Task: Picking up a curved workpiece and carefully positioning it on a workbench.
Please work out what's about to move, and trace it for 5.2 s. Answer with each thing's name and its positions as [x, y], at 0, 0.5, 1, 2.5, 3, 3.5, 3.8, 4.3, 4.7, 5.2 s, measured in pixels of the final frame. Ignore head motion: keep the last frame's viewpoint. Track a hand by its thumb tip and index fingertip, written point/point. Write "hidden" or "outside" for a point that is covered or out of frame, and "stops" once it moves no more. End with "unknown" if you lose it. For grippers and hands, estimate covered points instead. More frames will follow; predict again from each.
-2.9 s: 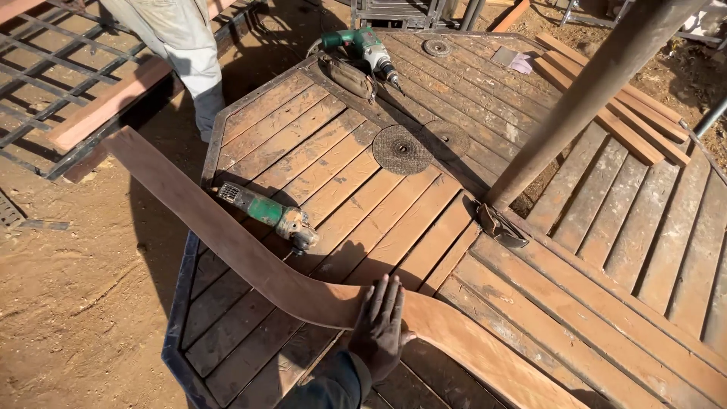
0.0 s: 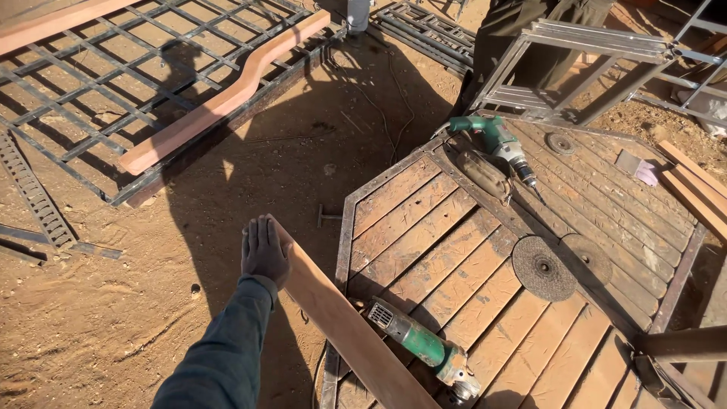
long curved wooden plank: [354, 339] [375, 364] outside outside outside outside outside outside outside outside
left hand: [292, 241]/[270, 217] [347, 316]/[336, 284] [397, 379]/[380, 337] outside outside/[449, 405] outside outside outside outside outside

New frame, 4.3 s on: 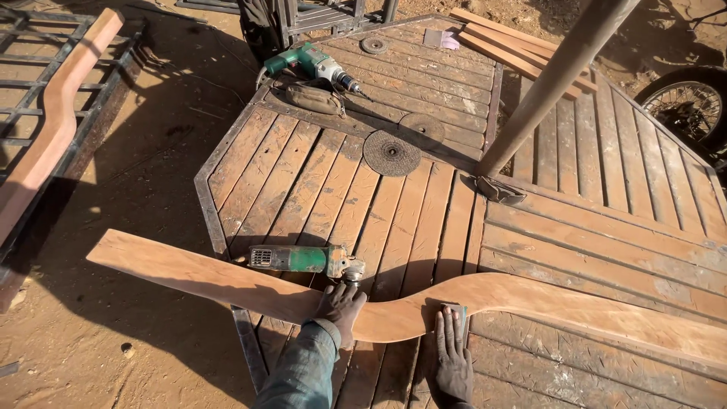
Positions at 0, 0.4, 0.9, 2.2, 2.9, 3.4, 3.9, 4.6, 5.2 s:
long curved wooden plank: [423, 309] [429, 309] [437, 305] [420, 308] [428, 307] [438, 307] [418, 313] [442, 304] [441, 303]
small piece of sandpaper: [452, 312] [396, 330] [399, 313] [450, 280] [397, 306] [406, 304] [440, 289] [488, 279] [665, 314]
left hand: [348, 343]/[364, 295] [343, 339]/[362, 295] [341, 333]/[361, 294] [351, 319]/[359, 295] [368, 330]/[375, 290] [372, 320]/[377, 291] [368, 342]/[378, 291] [416, 351]/[424, 303] [428, 360]/[415, 299]
right hand: [430, 352]/[438, 317] [404, 365]/[390, 333] [401, 354]/[396, 314] [452, 330]/[436, 286] [409, 352]/[390, 311] [415, 351]/[401, 308] [441, 337]/[429, 290] [487, 331]/[481, 283] [621, 346]/[644, 301]

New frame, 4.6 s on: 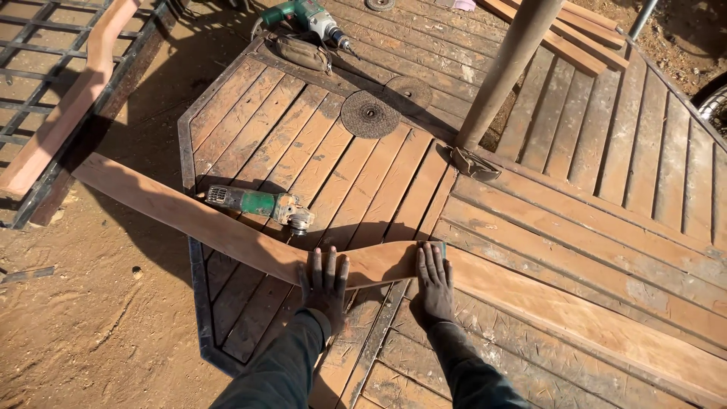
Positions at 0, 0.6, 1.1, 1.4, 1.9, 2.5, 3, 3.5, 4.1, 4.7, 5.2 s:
long curved wooden plank: [377, 264] [381, 264] [378, 264] [378, 264] [378, 264] [382, 264] [380, 261] [374, 268] [418, 284] [457, 300] [456, 300]
small piece of sandpaper: [432, 249] [618, 314] [428, 242] [597, 299] [583, 307] [591, 311] [665, 348] [675, 357] outside outside outside
left hand: [344, 303]/[349, 257] [354, 314]/[351, 255] [352, 314]/[351, 256] [351, 315]/[355, 255] [348, 317]/[355, 256] [346, 318]/[350, 255] [350, 312]/[353, 256] [421, 326]/[415, 276] [604, 377]/[614, 340] [611, 395]/[654, 356] [605, 389]/[633, 346]
right hand: [423, 299]/[422, 250] [564, 339]/[599, 296] [424, 290]/[422, 242] [552, 331]/[583, 286] [558, 346]/[576, 297] [572, 346]/[587, 308] [629, 376]/[653, 340] [621, 376]/[660, 338] outside outside outside

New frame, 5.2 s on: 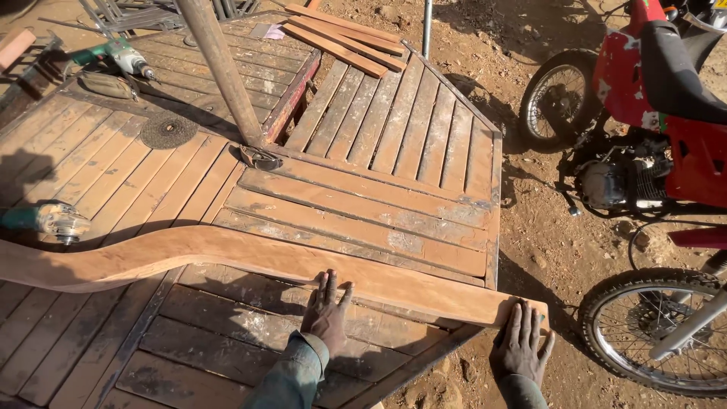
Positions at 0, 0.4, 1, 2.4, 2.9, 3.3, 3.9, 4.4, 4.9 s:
long curved wooden plank: [131, 258] [127, 259] [147, 255] [122, 257] [137, 257] [155, 263] [114, 263] [84, 257] [79, 250]
small piece of sandpaper: [523, 311] [420, 295] [491, 309] [326, 267] [210, 238] [234, 240] [91, 254] [51, 262] [29, 253]
left hand: [328, 324]/[352, 281] [334, 326]/[352, 281] [318, 322]/[351, 281] [281, 341]/[277, 297] unknown
right hand: [498, 331]/[512, 303] [408, 331]/[417, 293] [477, 336]/[488, 307] [317, 298]/[318, 265] [213, 271]/[201, 238] [220, 272]/[223, 234] [69, 279]/[84, 250] [44, 290]/[40, 254] [3, 285]/[18, 252]

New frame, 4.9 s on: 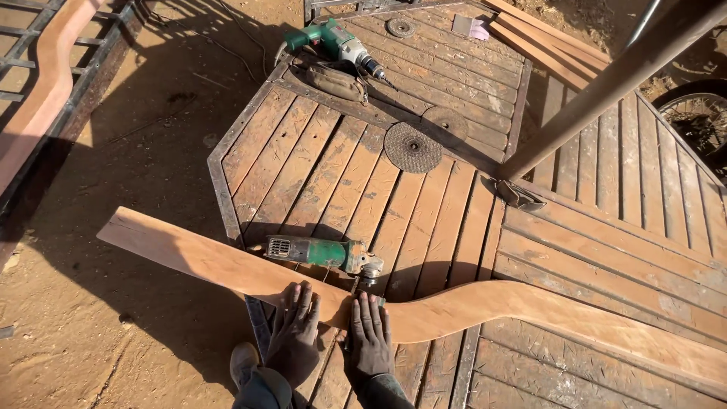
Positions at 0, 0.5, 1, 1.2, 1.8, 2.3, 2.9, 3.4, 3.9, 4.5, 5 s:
long curved wooden plank: [445, 311] [437, 305] [429, 299] [415, 297] [378, 270] [320, 244] [284, 239] [316, 253] [360, 269] [400, 286] [443, 304]
small piece of sandpaper: [371, 302] [302, 278] [329, 290] [303, 279] [201, 228] [187, 228] [107, 212] [106, 227] [158, 247] [214, 268] [416, 336]
left hand: [315, 335]/[318, 296] [223, 285]/[244, 260] [202, 282]/[226, 244] [208, 282]/[210, 235] [124, 218]/[129, 209] [85, 192]/[110, 197] [73, 195]/[109, 204] [84, 206]/[118, 210] [101, 218]/[122, 215] [161, 235]/[167, 229] [202, 244]/[209, 237]
right hand: [349, 335]/[366, 302] [280, 292]/[296, 270] [300, 302]/[318, 279] [278, 303]/[293, 275] [167, 254]/[185, 226] [157, 241]/[171, 219] [72, 249]/[82, 206] [90, 268]/[86, 225] [136, 266]/[144, 241] [187, 284]/[208, 265] [344, 330]/[371, 310]

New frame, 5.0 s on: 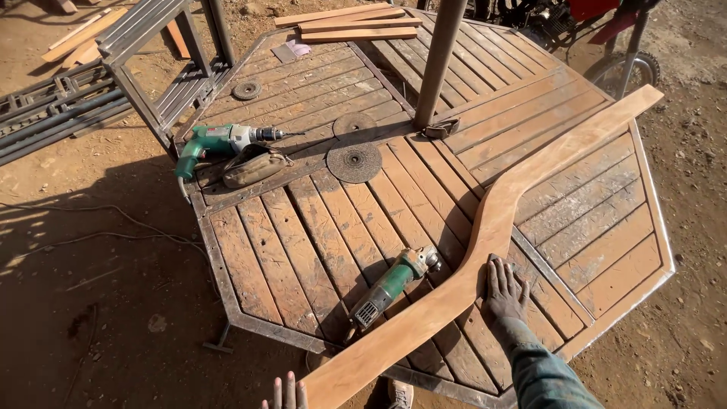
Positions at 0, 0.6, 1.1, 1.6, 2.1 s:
small piece of sandpaper: [495, 266] [485, 237] [445, 284] [544, 261] hidden
left hand: [299, 386]/[301, 375] [356, 354]/[357, 345] [371, 365]/[368, 349] [433, 377]/[393, 367] [443, 283]/[416, 284]
right hand: [452, 316]/[455, 284] [493, 267]/[477, 240] [464, 320]/[445, 294] [557, 274]/[534, 252] unknown

